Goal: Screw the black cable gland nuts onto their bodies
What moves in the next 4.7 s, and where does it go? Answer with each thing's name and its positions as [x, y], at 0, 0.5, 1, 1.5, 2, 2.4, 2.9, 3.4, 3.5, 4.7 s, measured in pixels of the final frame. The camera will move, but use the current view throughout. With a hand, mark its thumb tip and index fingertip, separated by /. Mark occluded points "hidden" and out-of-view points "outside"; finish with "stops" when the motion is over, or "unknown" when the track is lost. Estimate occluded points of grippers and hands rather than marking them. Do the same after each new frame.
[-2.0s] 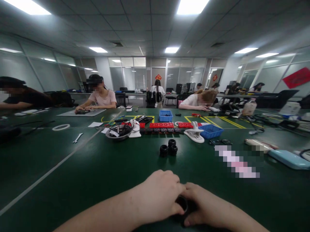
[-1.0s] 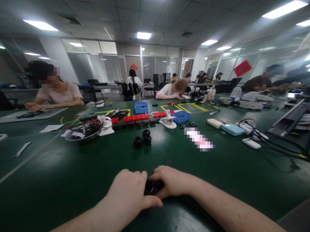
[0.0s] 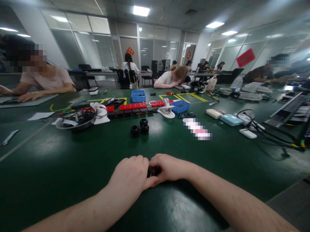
black cable gland body: [150, 172] [148, 172] [146, 178] [141, 181] [139, 181] [143, 178] [142, 180] [142, 179] stops
black hexagonal gland nut: [156, 171] [158, 170] [156, 172] [145, 174] [148, 167] [155, 150] [154, 151] [156, 154] [157, 156] [156, 170]
left hand: [154, 178]/[144, 170] [163, 174]/[139, 168] [148, 192]/[159, 171] [143, 189]/[145, 160] [147, 187]/[150, 168] [150, 192]/[150, 169] [147, 189]/[147, 174] [145, 187]/[146, 172] stops
right hand: [151, 188]/[151, 177] [151, 189]/[149, 178] [152, 189]/[148, 177] [141, 199]/[138, 165] [143, 181]/[145, 161] [154, 157]/[152, 141] [153, 157]/[159, 156] [155, 158]/[161, 156] [156, 160]/[158, 151] [158, 179]/[157, 166]

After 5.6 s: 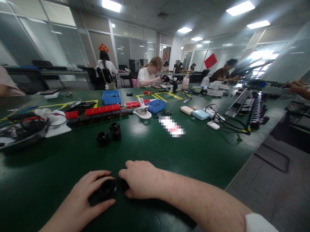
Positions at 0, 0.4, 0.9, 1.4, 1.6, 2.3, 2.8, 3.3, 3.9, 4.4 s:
black cable gland body: [107, 188] [71, 182] [95, 181] [102, 166] [132, 150] [184, 149] [182, 147] stops
black hexagonal gland nut: [124, 185] [124, 185] [126, 183] [128, 181] [129, 180] [129, 180] [129, 180] [155, 169] [194, 152] [200, 131]
left hand: [111, 198]/[112, 180] [77, 184]/[72, 177] [99, 190]/[97, 174] [100, 198]/[94, 167] [99, 200]/[97, 168] [99, 199]/[100, 173] stops
right hand: [124, 195]/[121, 179] [125, 197]/[121, 178] [97, 209]/[103, 165] [100, 174]/[102, 162] [130, 155]/[130, 147] [185, 152]/[179, 145] [174, 154]/[166, 142] [118, 186]/[129, 175] [189, 156]/[184, 145] [192, 132]/[195, 129]

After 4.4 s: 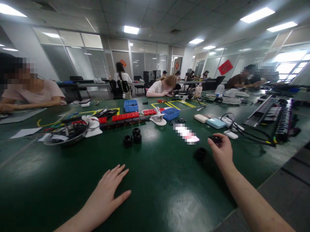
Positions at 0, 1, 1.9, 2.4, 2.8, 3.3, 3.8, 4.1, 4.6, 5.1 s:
black hexagonal gland nut: [216, 140] [207, 149] [203, 148] stops
black cable gland with nut: [137, 132] [137, 132] [137, 132] [137, 132] [136, 133] [147, 134] [155, 141] [152, 154] [133, 195] [125, 199]
left hand: [128, 191]/[128, 170] [127, 191]/[128, 170] [129, 191]/[128, 170] [130, 191]/[129, 171] [128, 191]/[128, 170] [128, 191]/[128, 170] [129, 192]/[128, 171] [129, 191]/[128, 171] [135, 220]/[136, 177] [132, 213]/[140, 185]
right hand: [208, 140]/[211, 137] [198, 150]/[197, 147] [193, 147]/[195, 135] [137, 136]/[140, 130] [131, 129]/[133, 127] [143, 131]/[145, 131] [150, 140]/[152, 139] [147, 160]/[148, 153] [128, 211]/[126, 193] [120, 214]/[125, 195]

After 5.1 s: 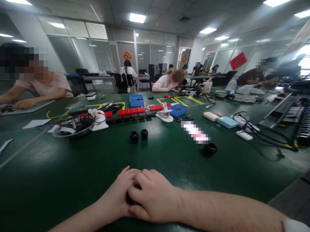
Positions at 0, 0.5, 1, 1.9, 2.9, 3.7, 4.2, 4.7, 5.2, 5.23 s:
black cable gland with nut: [133, 196] [134, 198] [135, 195] [135, 189] [138, 189] [141, 187] [137, 190] [142, 186] stops
left hand: [141, 211]/[147, 182] [140, 209]/[147, 182] [140, 209]/[145, 179] [136, 197]/[144, 176] [137, 197]/[142, 182] [138, 198]/[143, 179] [139, 198]/[143, 180] [139, 196]/[144, 180] [137, 196]/[144, 180] [136, 196]/[144, 180]
right hand: [129, 212]/[133, 193] [128, 211]/[134, 193] [131, 214]/[132, 190] [136, 199]/[131, 182] [147, 208]/[142, 212] [134, 201]/[137, 179] [146, 199]/[137, 195] [142, 213]/[143, 211] [138, 194]/[140, 180] [138, 195]/[140, 180]

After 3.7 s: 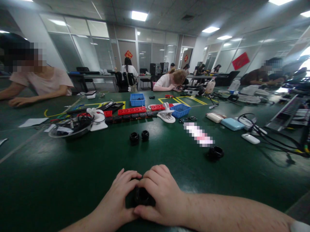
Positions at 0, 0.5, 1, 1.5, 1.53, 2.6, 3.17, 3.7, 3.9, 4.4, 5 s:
right hand: [133, 215]/[137, 188] [147, 213]/[137, 207] [143, 231]/[143, 227] [138, 206]/[140, 188] [138, 207]/[140, 189] [147, 221]/[139, 223] [141, 209]/[136, 190] [150, 210]/[137, 209] [147, 214]/[141, 211] [135, 222]/[140, 184] [145, 210]/[137, 201]

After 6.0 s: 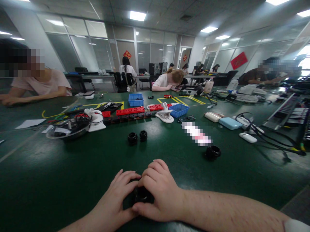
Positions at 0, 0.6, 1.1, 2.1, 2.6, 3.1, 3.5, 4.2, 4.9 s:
black cable gland with nut: [141, 195] [136, 198] [136, 197] [138, 200] [136, 199] [137, 197] [141, 195] [137, 196] [141, 195]
right hand: [132, 212]/[139, 187] [145, 210]/[138, 205] [147, 206]/[137, 216] [141, 208]/[132, 198] [144, 214]/[139, 214] [146, 209]/[133, 201] [132, 211]/[138, 186] [145, 211]/[144, 217] [132, 208]/[137, 188]

